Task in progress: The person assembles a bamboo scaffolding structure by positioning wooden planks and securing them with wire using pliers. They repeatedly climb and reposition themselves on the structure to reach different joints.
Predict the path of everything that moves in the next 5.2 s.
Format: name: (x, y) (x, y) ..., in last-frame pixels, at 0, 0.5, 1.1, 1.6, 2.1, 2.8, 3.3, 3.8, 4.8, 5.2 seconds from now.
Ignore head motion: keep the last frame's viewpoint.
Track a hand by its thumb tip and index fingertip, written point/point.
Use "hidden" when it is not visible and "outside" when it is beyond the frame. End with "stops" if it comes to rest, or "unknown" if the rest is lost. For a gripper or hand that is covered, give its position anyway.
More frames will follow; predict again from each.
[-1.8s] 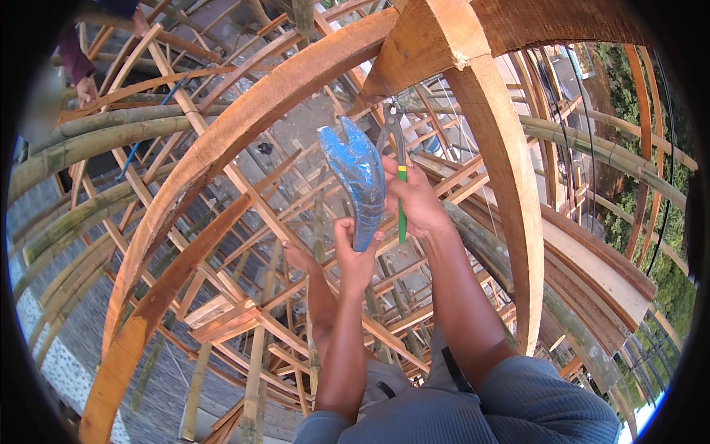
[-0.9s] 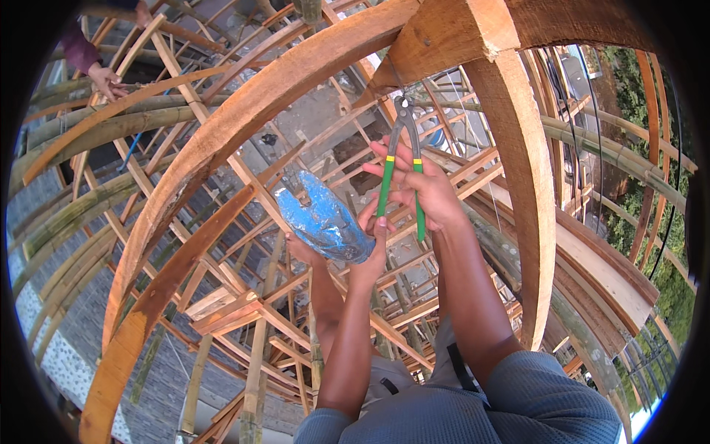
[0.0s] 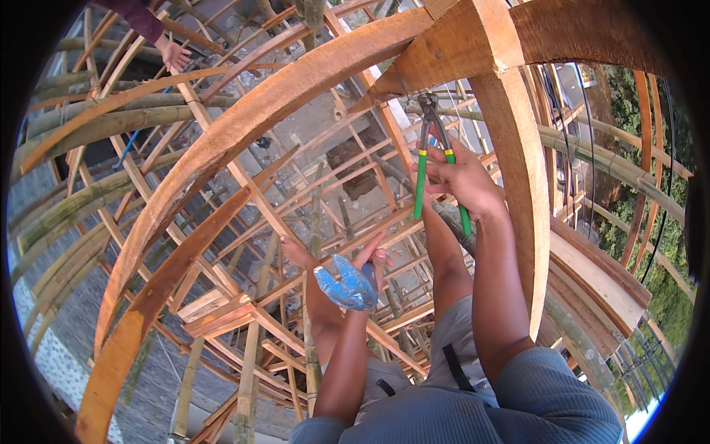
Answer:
blue crowbar: (357, 289) (316, 306) (297, 323) (138, 288) (142, 245) (132, 229) (133, 218) (126, 216) (131, 232) (133, 241)
green-handled pliers: (436, 155) (430, 152) (437, 136) (408, 151) (456, 152) (447, 164) (443, 159) (439, 171) (434, 175) (436, 165)
left hand: (382, 248)/(384, 234) (354, 284)/(361, 275) (339, 290)/(349, 291) (199, 261)/(162, 215) (173, 230)/(156, 186) (180, 217)/(157, 188) (183, 212)/(159, 186) (183, 211)/(159, 186) (180, 210)/(157, 183) (183, 219)/(157, 190)
right hand: (436, 166)/(437, 132) (425, 157)/(417, 141) (429, 144)/(441, 142) (400, 142)/(409, 144) (418, 145)/(430, 159) (407, 152)/(414, 158) (427, 166)/(439, 164) (425, 164)/(421, 181) (430, 171)/(431, 186) (421, 178)/(415, 149)

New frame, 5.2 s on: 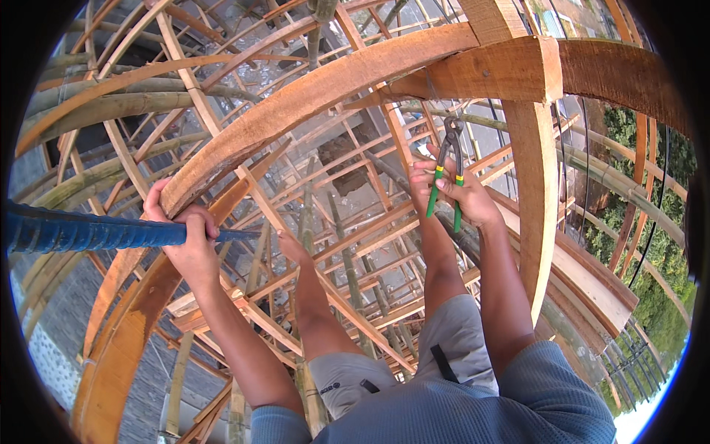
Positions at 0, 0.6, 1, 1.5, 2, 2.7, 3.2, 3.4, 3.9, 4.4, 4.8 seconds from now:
blue crowbar: (139, 234) (144, 235) (147, 233) (148, 234) (143, 222) (139, 233) (151, 250) (205, 315) (260, 349) (276, 374) (283, 386)
green-handled pliers: (449, 169) (459, 166) (458, 162) (451, 170) (449, 156) (474, 131) (461, 98) (475, 131) (443, 124) (402, 224) (436, 208)
left hand: (195, 211)/(167, 178) (191, 208)/(166, 178) (191, 209)/(166, 176) (191, 209)/(165, 176) (194, 205)/(169, 173) (189, 207)/(161, 174) (195, 220)/(149, 181) (237, 259)/(177, 232) (295, 307)/(267, 276) (309, 330)/(312, 318) (318, 344)/(322, 331)
right hand: (436, 180)/(429, 151) (450, 180)/(440, 155) (453, 169)/(439, 149) (441, 159)/(436, 171) (436, 174)/(452, 182) (474, 106)/(467, 106) (475, 59)/(471, 65) (474, 102)/(473, 101) (442, 98)/(442, 101) (387, 210)/(392, 213) (418, 204)/(419, 202)

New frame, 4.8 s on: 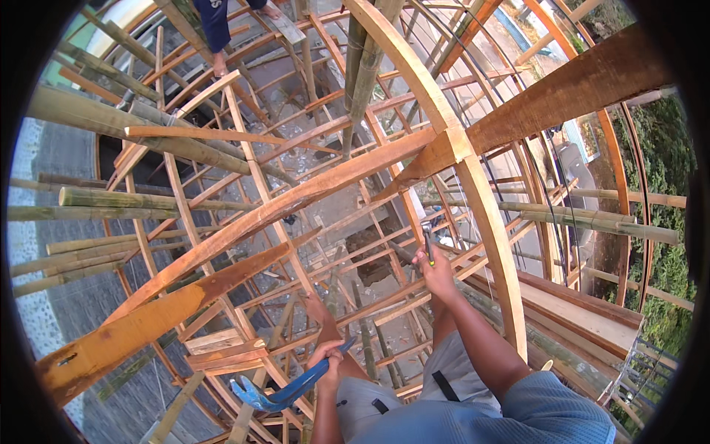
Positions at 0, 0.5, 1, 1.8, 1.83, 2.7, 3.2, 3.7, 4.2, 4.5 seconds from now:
blue crowbar: (297, 386) (269, 395) (367, 357) (371, 350) (384, 344) hidden hidden hidden hidden hidden
green-handled pliers: (429, 253) (524, 312) hidden (612, 386) stops
left hand: (335, 354)/(340, 342) (361, 374)/(355, 389) (433, 352)/(406, 367) (425, 373)/(396, 386) (430, 373)/(400, 384) (353, 320)/(341, 300) (281, 364)/(284, 363) (305, 312)/(311, 297) unknown
right hand: (418, 253)/(419, 253) (511, 311)/(505, 305) unknown

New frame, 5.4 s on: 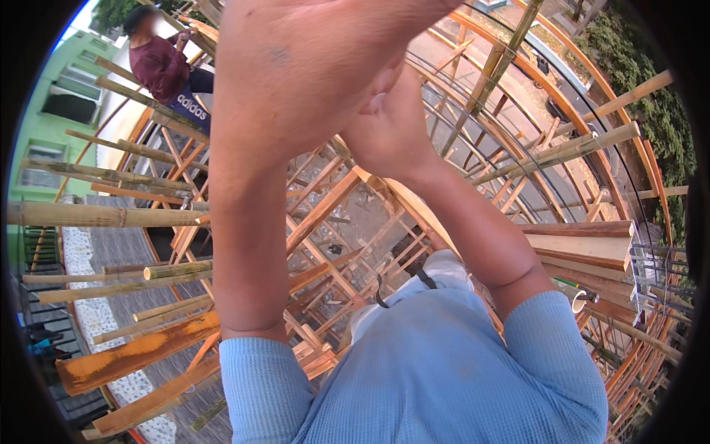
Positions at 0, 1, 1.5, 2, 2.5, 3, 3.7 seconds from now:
blue crowbar: hidden (502, 146) (296, 197) (393, 86) (576, 203) (478, 162) (314, 131)
right hand: (332, 91)/(340, 83) (496, 112)/(499, 96) (234, 221)/(247, 197) (372, 105)/(375, 117) (647, 220)/(632, 231) (594, 148)/(580, 175) (295, 30)/(312, 46)

